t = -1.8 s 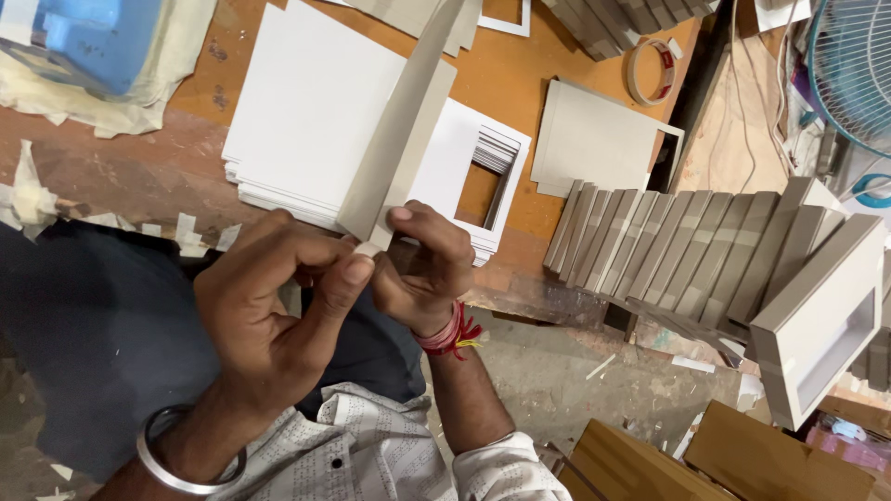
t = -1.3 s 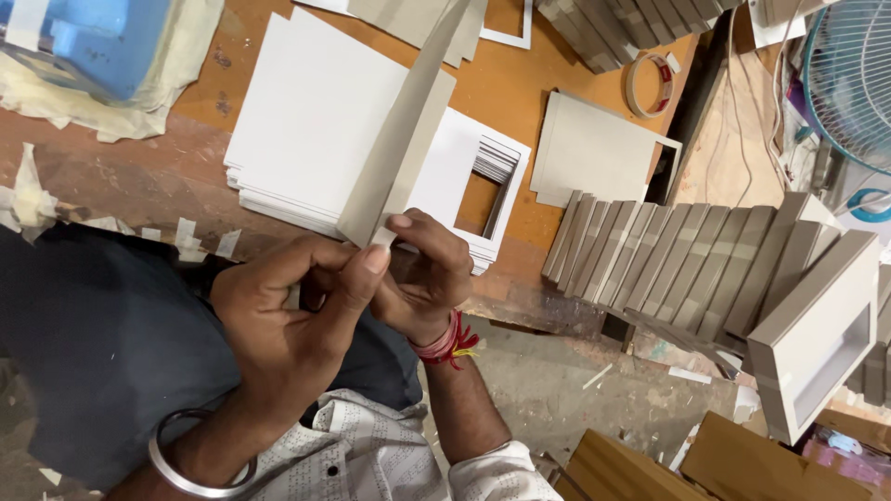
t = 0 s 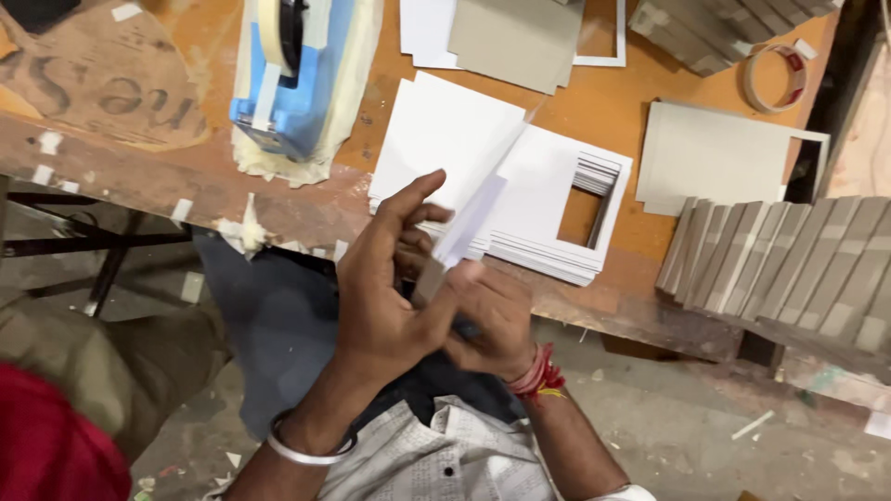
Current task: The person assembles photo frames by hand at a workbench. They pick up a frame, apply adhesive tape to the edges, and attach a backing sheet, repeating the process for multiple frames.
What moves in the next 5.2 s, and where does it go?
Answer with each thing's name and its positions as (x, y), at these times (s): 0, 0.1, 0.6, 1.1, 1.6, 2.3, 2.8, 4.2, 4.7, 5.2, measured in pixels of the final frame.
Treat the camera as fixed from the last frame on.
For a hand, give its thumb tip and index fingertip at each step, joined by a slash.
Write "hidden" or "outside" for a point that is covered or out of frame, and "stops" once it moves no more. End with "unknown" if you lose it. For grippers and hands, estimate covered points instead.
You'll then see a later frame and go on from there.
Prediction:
grey cardboard photo frame with window: (473, 216) (452, 192) (466, 340) (494, 279) (455, 301) (453, 188) (443, 178) (438, 174) (438, 178) (433, 181)
left hand: (467, 266)/(432, 190) (443, 242)/(421, 195) (446, 304)/(437, 274) (422, 282)/(426, 222) (401, 269)/(406, 212) (386, 161)/(394, 146) (385, 225)/(399, 194) (380, 212)/(381, 197) (377, 212)/(384, 206) (381, 218)/(379, 208)
right hand: (437, 319)/(452, 293) (462, 320)/(489, 292) (493, 298)/(507, 273) (514, 251)/(538, 239) (507, 260)/(518, 262) (446, 231)/(457, 205) (440, 252)/(465, 223) (481, 267)/(466, 215) (452, 257)/(477, 194) (447, 193)/(475, 148)

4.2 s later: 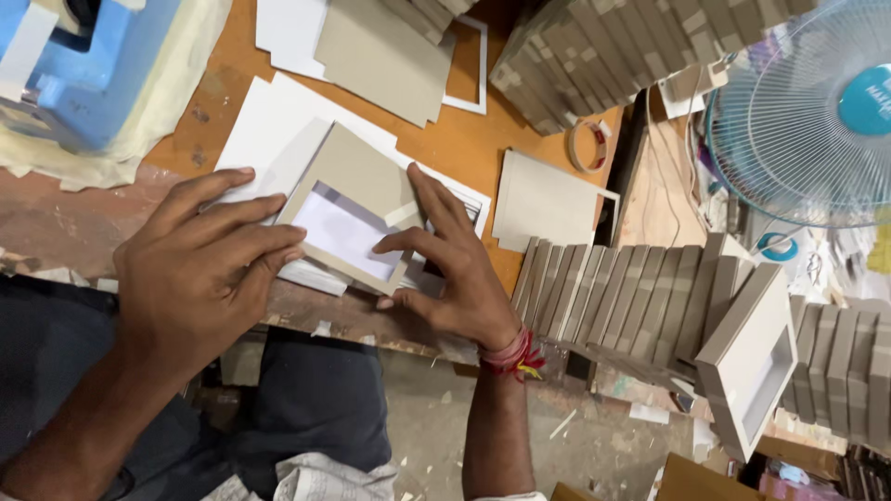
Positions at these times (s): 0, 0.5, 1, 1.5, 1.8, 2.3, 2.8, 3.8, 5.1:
left hand: (289, 247)/(291, 232) (285, 248)/(295, 241) (289, 254)/(288, 243) (290, 257)/(286, 243) (292, 257)/(288, 246) (300, 262)/(290, 250) (301, 262)/(296, 249) (19, 113)/(12, 123) (18, 24)/outside
right hand: (398, 301)/(384, 249) (370, 294)/(396, 228) (365, 227)/(398, 183) (361, 227)/(389, 201) (363, 231)/(394, 220) (335, 292)/(366, 278) (339, 297)/(366, 285) (351, 286)/(366, 282) (351, 278)/(366, 278)

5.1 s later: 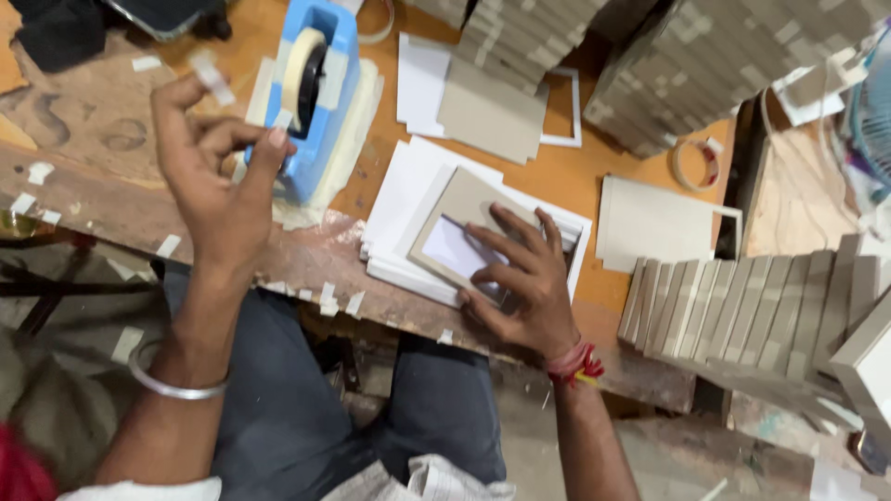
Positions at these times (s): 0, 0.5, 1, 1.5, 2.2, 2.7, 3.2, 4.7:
grey cardboard photo frame with window: (473, 232) (478, 225) (450, 232) (441, 234) (442, 252) (445, 249) (452, 255) (439, 238)
small piece of masking tape: (213, 78) (185, 172) (373, 243) (383, 267) (384, 297) (388, 272) (404, 293) (350, 181)
small piece of masking tape: (283, 121) hidden hidden hidden (423, 313) hidden hidden (392, 228)
left hand: (284, 119)/(223, 81) (241, 184)/(198, 169) (410, 265)/(379, 240) (414, 280)/(389, 262) (417, 318)/(387, 291) (425, 298)/(394, 270) (417, 306)/(406, 282) (405, 241)/(336, 184)
right hand: (469, 290)/(481, 290) (475, 287)/(486, 287) (448, 297)/(461, 295) (448, 292)/(460, 286) (440, 312)/(456, 307) (439, 310)/(451, 306) (446, 312)/(453, 300) (422, 323)/(453, 264)

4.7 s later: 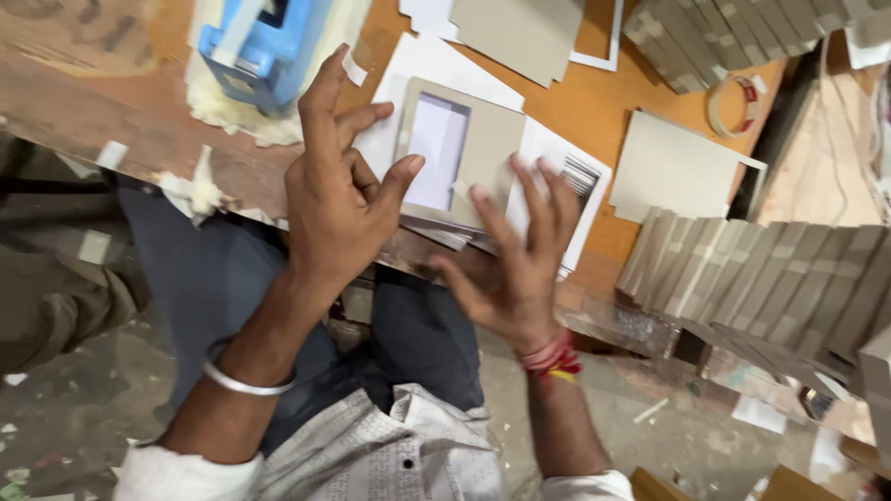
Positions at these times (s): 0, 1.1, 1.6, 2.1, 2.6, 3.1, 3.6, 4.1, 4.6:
grey cardboard photo frame with window: (459, 156) (456, 158) (452, 163) (450, 171) (446, 195) (471, 306) (494, 166) (482, 165) (472, 152)
small piece of masking tape: (354, 70) (384, 190) (389, 181) hidden hidden hidden hidden hidden hidden
left hand: (417, 156)/(336, 71) (415, 208)/(386, 169) (417, 223)/(390, 174) (448, 250)/(452, 270) (453, 266)/(452, 267) (455, 303)/(443, 285) (475, 175)/(424, 88) (451, 234)/(457, 182) (419, 201)/(430, 158)
right hand: (430, 254)/(474, 189) (457, 240)/(477, 178) (464, 246)/(469, 187) (458, 253)/(465, 197) (476, 274)/(474, 215) (488, 415)/(478, 329) (410, 354)/(469, 291) (483, 244)/(560, 157) (462, 232)/(487, 152)

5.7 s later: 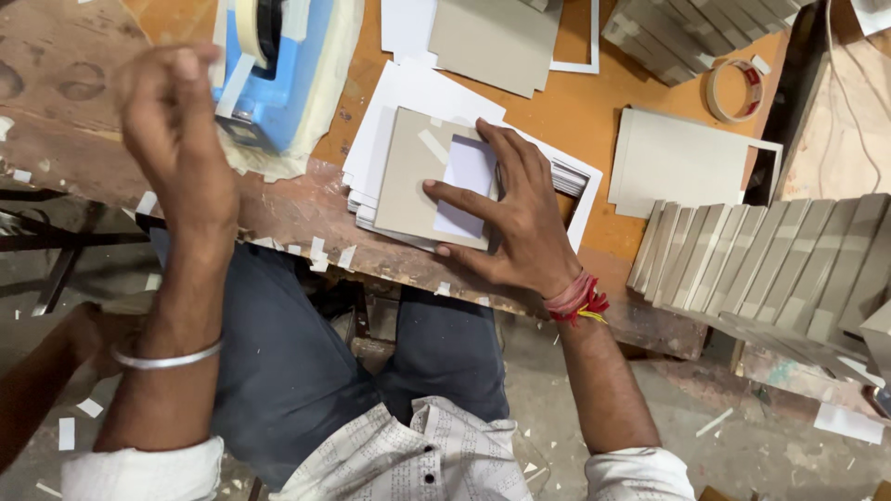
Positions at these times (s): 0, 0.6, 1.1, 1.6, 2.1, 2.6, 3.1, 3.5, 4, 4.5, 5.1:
grey cardboard photo frame with window: (436, 178) (429, 166) (431, 172) (421, 180) (426, 201) (389, 329) (427, 302) (438, 225) (416, 173) (429, 234) (534, 170)
small piece of masking tape: hidden (133, 110) (140, 109) (330, 204) (309, 222) (286, 331) (249, 308) (291, 171) (307, 161) (335, 151) (527, 28)
small piece of masking tape: hidden hidden hidden hidden (405, 252) (382, 381) (376, 335) (385, 228) (395, 119) (451, 276) (577, 136)
left hand: (185, 45)/(207, 44) (165, 129)/(150, 117) (189, 127)/(58, 84) (403, 253)/(341, 207) (398, 262)/(317, 204) (375, 354)/(287, 326) (365, 329)/(278, 293) (381, 210)/(305, 169) (385, 200)/(321, 159) (383, 190)/(355, 145) (482, 109)/(531, 31)
right hand: (437, 248)/(431, 183) (434, 246)/(432, 182) (434, 246)/(429, 180) (429, 253)/(418, 191) (439, 283)/(427, 208) (421, 430)/(400, 329) (417, 406)/(459, 344) (458, 340)/(482, 317) (463, 286)/(480, 278) (523, 256)/(534, 244) (506, 273)/(548, 198)

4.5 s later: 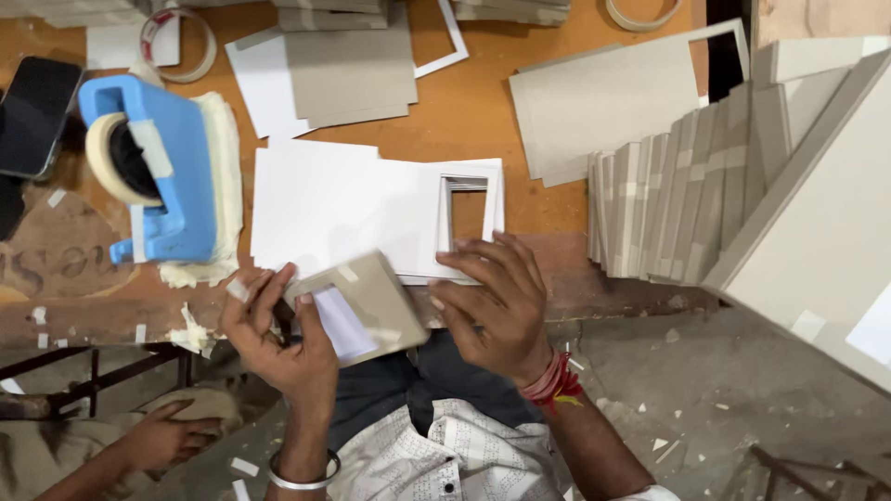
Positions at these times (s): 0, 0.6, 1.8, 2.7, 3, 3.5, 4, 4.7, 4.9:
grey cardboard photo frame with window: (356, 309) (360, 253) (358, 223) (362, 216) (361, 219) stops
small piece of masking tape: (239, 289) (275, 161) hidden hidden hidden (397, 284) stops
small piece of masking tape: (391, 335) (382, 208) (389, 181) (397, 176) (396, 180) (394, 180) (393, 186) (391, 185) (397, 189)
left hand: (302, 292)/(251, 278) (296, 226)/(267, 171) (374, 287)/(327, 245) (386, 291)/(398, 297) (390, 294)/(396, 301) (389, 294)/(401, 299) (391, 299)/(405, 301) stops
right hand: (442, 297)/(441, 286) (422, 324)/(420, 249) (403, 294)/(393, 230) (396, 299)/(398, 224) (396, 295)/(416, 226) (399, 294)/(420, 232) (387, 275)/(416, 227) (392, 300)/(412, 234) (386, 301)/(416, 245)

